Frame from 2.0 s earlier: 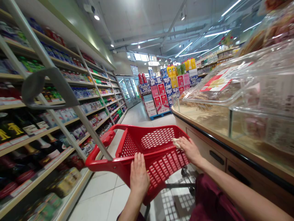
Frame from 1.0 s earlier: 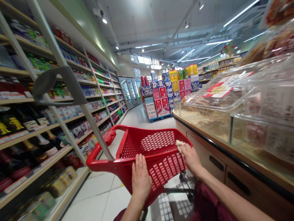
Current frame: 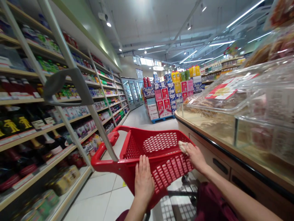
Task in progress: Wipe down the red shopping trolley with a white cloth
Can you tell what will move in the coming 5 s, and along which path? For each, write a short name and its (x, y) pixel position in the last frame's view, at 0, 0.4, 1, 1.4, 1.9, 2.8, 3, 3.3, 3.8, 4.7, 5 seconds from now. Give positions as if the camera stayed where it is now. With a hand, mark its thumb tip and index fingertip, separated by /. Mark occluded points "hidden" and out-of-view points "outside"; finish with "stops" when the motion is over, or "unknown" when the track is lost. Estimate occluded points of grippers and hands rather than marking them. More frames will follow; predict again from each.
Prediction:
white cloth: (183, 147) (179, 148) (182, 147) (178, 148) (169, 151) (184, 146) (168, 151) (180, 146) (163, 152) (148, 156) (117, 138)
left hand: (150, 176)/(147, 158) (150, 176)/(147, 158) (149, 176)/(147, 158) (149, 176)/(148, 158) (150, 176)/(148, 158) (150, 176)/(148, 158) (150, 176)/(147, 158) (150, 176)/(148, 158) (150, 176)/(148, 158) (145, 179)/(149, 160) (104, 171)/(104, 156)
right hand: (188, 153)/(181, 147) (184, 153)/(178, 148) (186, 152)/(180, 147) (186, 152)/(180, 147) (181, 155)/(173, 150) (187, 151)/(181, 145) (177, 154)/(171, 149) (183, 151)/(178, 146) (173, 155)/(166, 150) (157, 160)/(148, 154) (126, 147)/(118, 139)

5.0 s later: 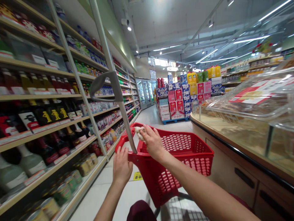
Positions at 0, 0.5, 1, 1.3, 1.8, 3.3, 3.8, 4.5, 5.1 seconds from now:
white cloth: (139, 132) (146, 152) (190, 148) (138, 127) (126, 126) (177, 173) (190, 148) (200, 149) (208, 163)
left hand: (127, 160)/(127, 147) (129, 162)/(131, 150) (134, 160)/(134, 149) (134, 162)/(135, 149) (133, 165)/(135, 149) (159, 165)/(160, 151) (171, 168)/(172, 153) (180, 168)/(183, 153) (183, 168)/(185, 153)
right hand: (146, 142)/(140, 134) (153, 157)/(146, 150) (194, 152)/(189, 147) (142, 131)/(135, 125) (133, 135)/(124, 134) (176, 172)/(172, 169) (197, 162)/(191, 156) (209, 161)/(201, 154) (217, 167)/(207, 160)

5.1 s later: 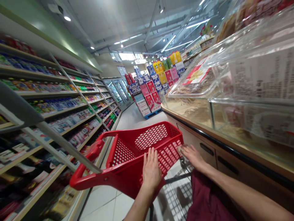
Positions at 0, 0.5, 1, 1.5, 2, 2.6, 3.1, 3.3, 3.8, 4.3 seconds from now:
white cloth: (180, 149) (184, 145) (177, 133) (178, 132) (167, 138) (165, 138) (175, 133) (161, 140) (175, 133) (156, 143)
left hand: (156, 167)/(156, 150) (157, 165)/(156, 149) (152, 164)/(151, 149) (145, 167)/(143, 152) (145, 171)/(141, 154) (146, 172)/(142, 154) stops
right hand: (186, 150)/(178, 146) (190, 146)/(183, 141) (186, 138)/(180, 131) (179, 137)/(174, 134) (172, 141)/(166, 138) (172, 143)/(164, 140) (179, 140)/(172, 136) (173, 145)/(164, 141) (178, 141)/(171, 136) (169, 146)/(159, 142)

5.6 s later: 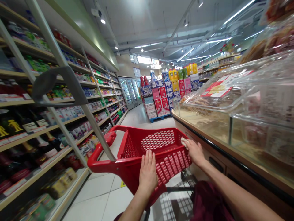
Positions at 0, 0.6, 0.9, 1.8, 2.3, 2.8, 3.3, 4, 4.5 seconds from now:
white cloth: (184, 142) (161, 149) (163, 149) (135, 156) (107, 130) (101, 126) (100, 115) (101, 119) (107, 127)
left hand: (154, 172)/(154, 154) (156, 172)/(154, 154) (157, 173)/(157, 155) (108, 167)/(110, 157) (114, 166)/(112, 156) (115, 170)/(115, 154) stops
right hand: (186, 149)/(180, 143) (175, 153)/(166, 147) (173, 153)/(165, 147) (142, 161)/(134, 153) (114, 133)/(102, 126) (115, 134)/(102, 133) (118, 128)/(104, 127) (117, 131)/(105, 131) (117, 135)/(107, 134)

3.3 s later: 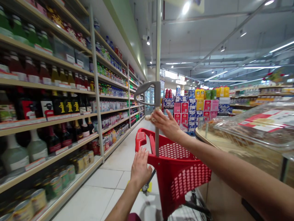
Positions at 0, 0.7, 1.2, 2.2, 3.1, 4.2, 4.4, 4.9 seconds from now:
red shopping trolley: (172, 165) (173, 164) (172, 166) (177, 163) (177, 162) (177, 161) (177, 158) (174, 154)
white cloth: (151, 116) (150, 119) (153, 127) (160, 150) (163, 155) (167, 180) (166, 154) (182, 160)
left hand: (148, 166)/(149, 152) (148, 166)/(149, 152) (147, 166)/(149, 152) (147, 165)/(149, 152) (147, 162)/(147, 151) (152, 166)/(154, 153) (155, 169)/(156, 154) (176, 178)/(181, 159)
right hand: (160, 130)/(151, 126) (159, 132)/(151, 130) (159, 136)/(151, 133) (165, 159)/(159, 151) (173, 168)/(166, 155) (173, 185)/(166, 176) (174, 165)/(168, 153) (186, 168)/(180, 157)

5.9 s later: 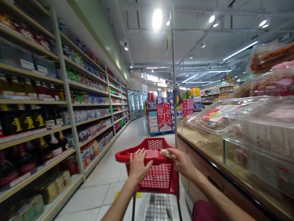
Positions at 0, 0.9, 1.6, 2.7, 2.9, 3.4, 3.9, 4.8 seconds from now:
white cloth: (166, 153) (159, 149) (149, 155) (119, 159) (150, 157) (160, 156) (152, 153) (144, 154)
left hand: (150, 160)/(147, 150) (149, 157)/(148, 149) (149, 157)/(151, 151) (123, 163)/(125, 155) (143, 165)/(148, 158) (157, 161)/(162, 154) (153, 158)/(157, 152) (144, 160)/(146, 152)
right hand: (174, 157)/(164, 151) (156, 155)/(154, 145) (165, 153)/(164, 146) (166, 156)/(164, 150) (169, 154)/(166, 148) (177, 150)/(173, 142) (180, 149)/(177, 140) (168, 154)/(166, 145)

